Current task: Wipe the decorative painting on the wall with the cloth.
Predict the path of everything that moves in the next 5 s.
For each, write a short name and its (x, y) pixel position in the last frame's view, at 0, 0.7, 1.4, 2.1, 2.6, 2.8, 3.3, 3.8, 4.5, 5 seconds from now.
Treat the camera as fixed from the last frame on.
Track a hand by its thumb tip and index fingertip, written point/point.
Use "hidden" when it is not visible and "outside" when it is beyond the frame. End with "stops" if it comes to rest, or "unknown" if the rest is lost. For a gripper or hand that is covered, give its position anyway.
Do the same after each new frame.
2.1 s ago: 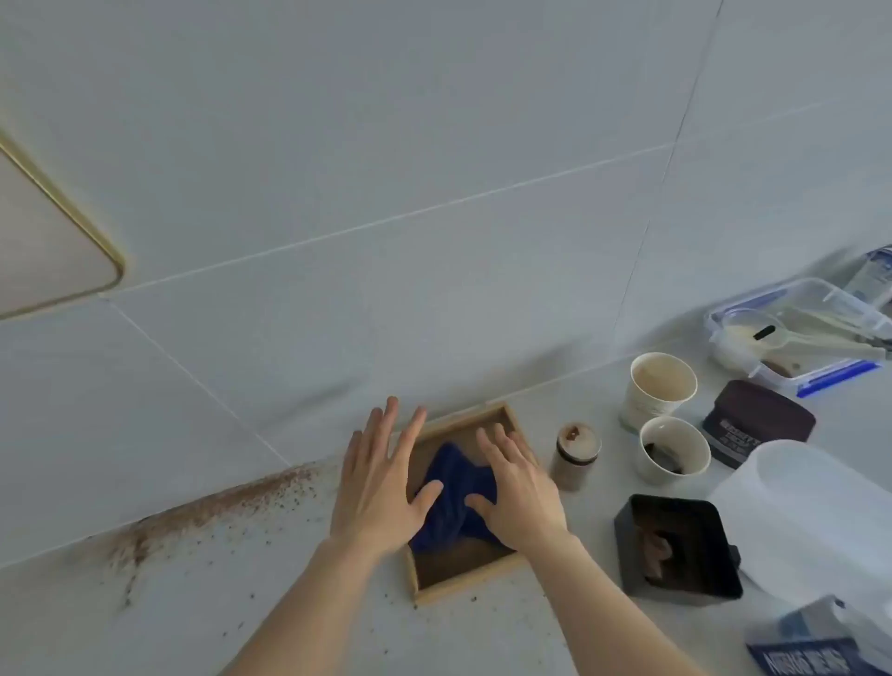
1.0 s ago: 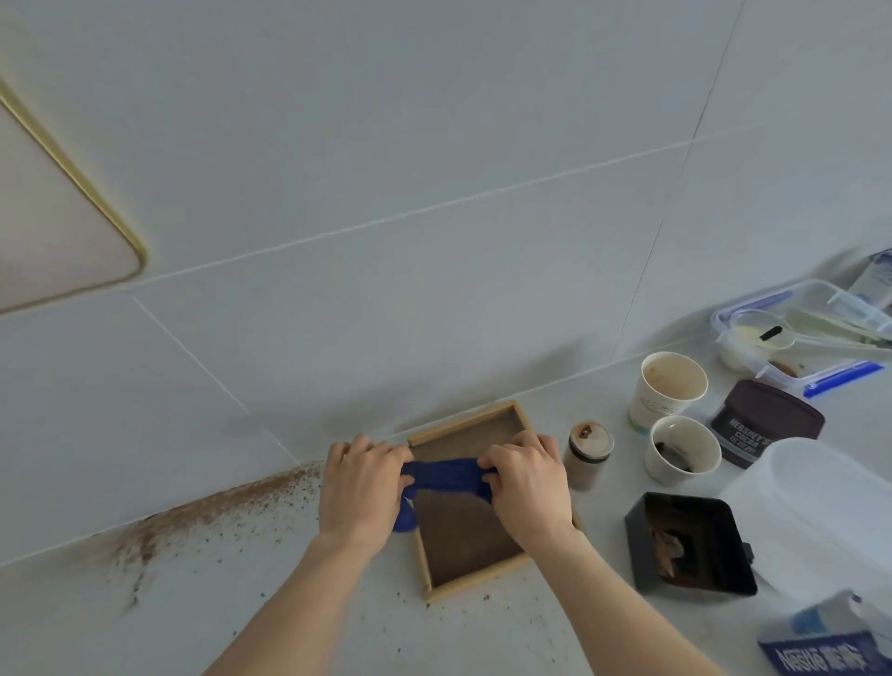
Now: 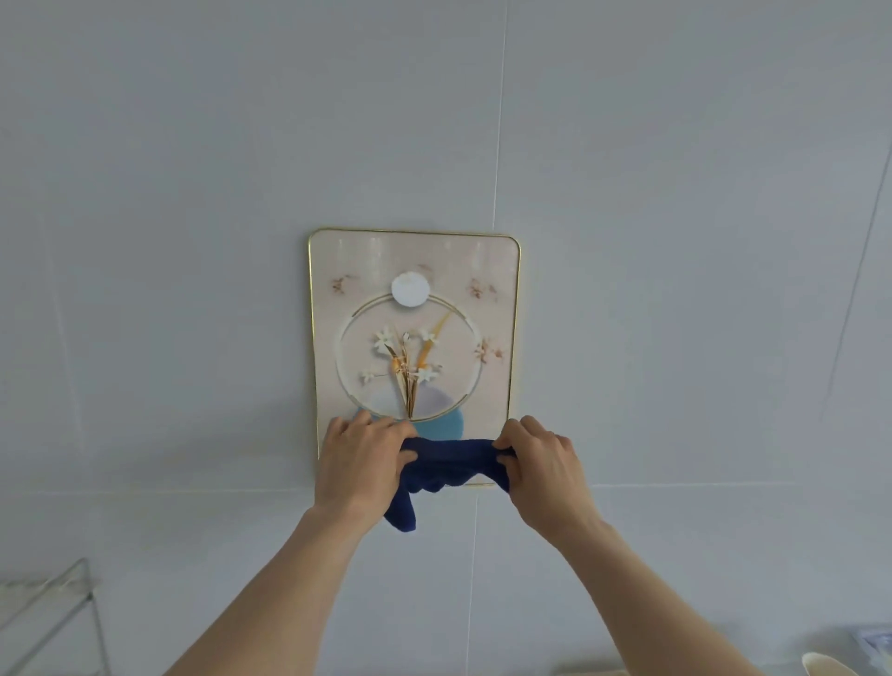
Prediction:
dark blue cloth: (446, 464) (458, 418) (468, 325) (467, 322) (470, 335) (472, 357) (488, 356) (455, 274) (472, 310) (467, 345)
left hand: (411, 429)/(413, 430) (446, 414)/(459, 375) (438, 333)/(430, 292) (435, 334)/(431, 292) (434, 333)/(430, 291) (436, 332)/(430, 292) (435, 334)/(430, 292) (436, 334)/(430, 292) (439, 331)/(431, 290) (437, 324)/(421, 269)
right hand: (517, 449)/(505, 446) (465, 388)/(472, 378) (451, 336)/(466, 304) (463, 330)/(465, 304) (468, 341)/(469, 321) (478, 368)/(470, 345) (494, 343)/(497, 313) (457, 283)/(451, 263) (476, 313)/(464, 294) (472, 324)/(469, 296)

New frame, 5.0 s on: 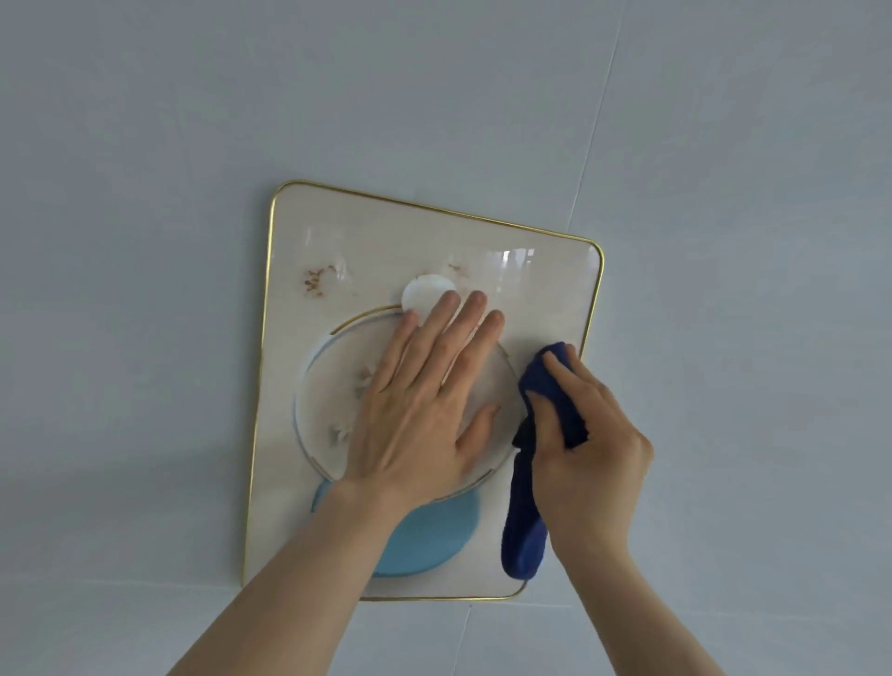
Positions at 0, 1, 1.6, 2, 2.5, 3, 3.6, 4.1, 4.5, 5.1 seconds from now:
dark blue cloth: (538, 439) (436, 325) (499, 403) (505, 420) (502, 421) (316, 342) (367, 344) (355, 350) (384, 359) (395, 457)
left hand: (485, 390)/(481, 306) (416, 319)/(397, 219) (458, 371)/(401, 224) (366, 340)/(280, 191) (321, 346)/(220, 230) (316, 343)/(219, 232) (319, 347)/(220, 235) stops
right hand: (541, 401)/(547, 360) (426, 312)/(424, 310) (503, 397)/(509, 349) (504, 410)/(514, 354) (499, 403)/(514, 376) (314, 321)/(305, 312) (366, 316)/(346, 295) (347, 322)/(332, 312) (384, 333)/(365, 338) (408, 445)/(385, 444)

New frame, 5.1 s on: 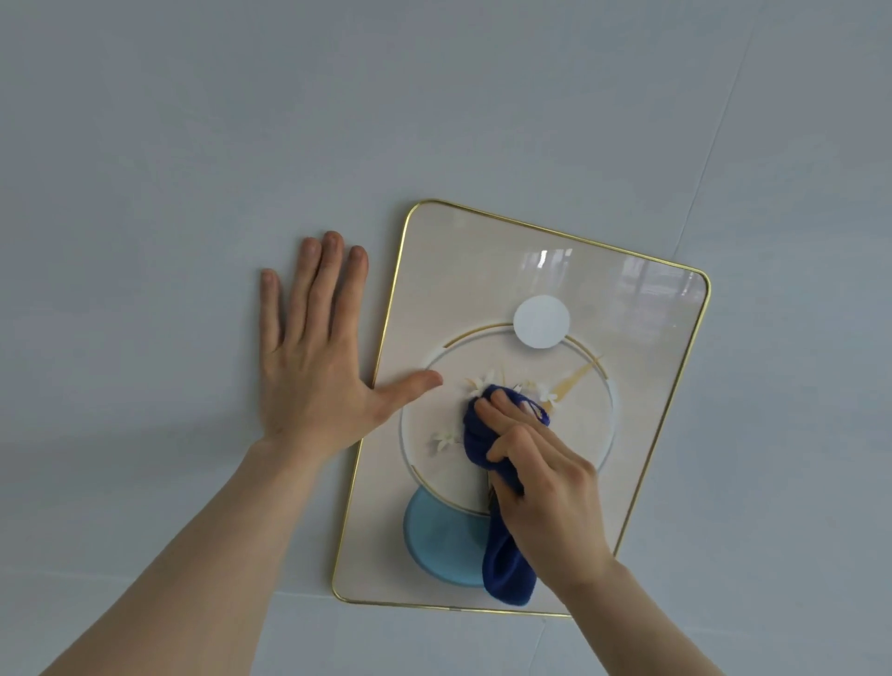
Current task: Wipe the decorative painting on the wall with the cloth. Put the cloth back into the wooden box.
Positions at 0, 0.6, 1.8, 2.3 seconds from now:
dark blue cloth: (502, 474) (461, 609) outside outside
left hand: (437, 365)/(345, 247) (452, 418)/(406, 348) outside outside
right hand: (510, 462)/(496, 461) (525, 549)/(544, 521) outside outside

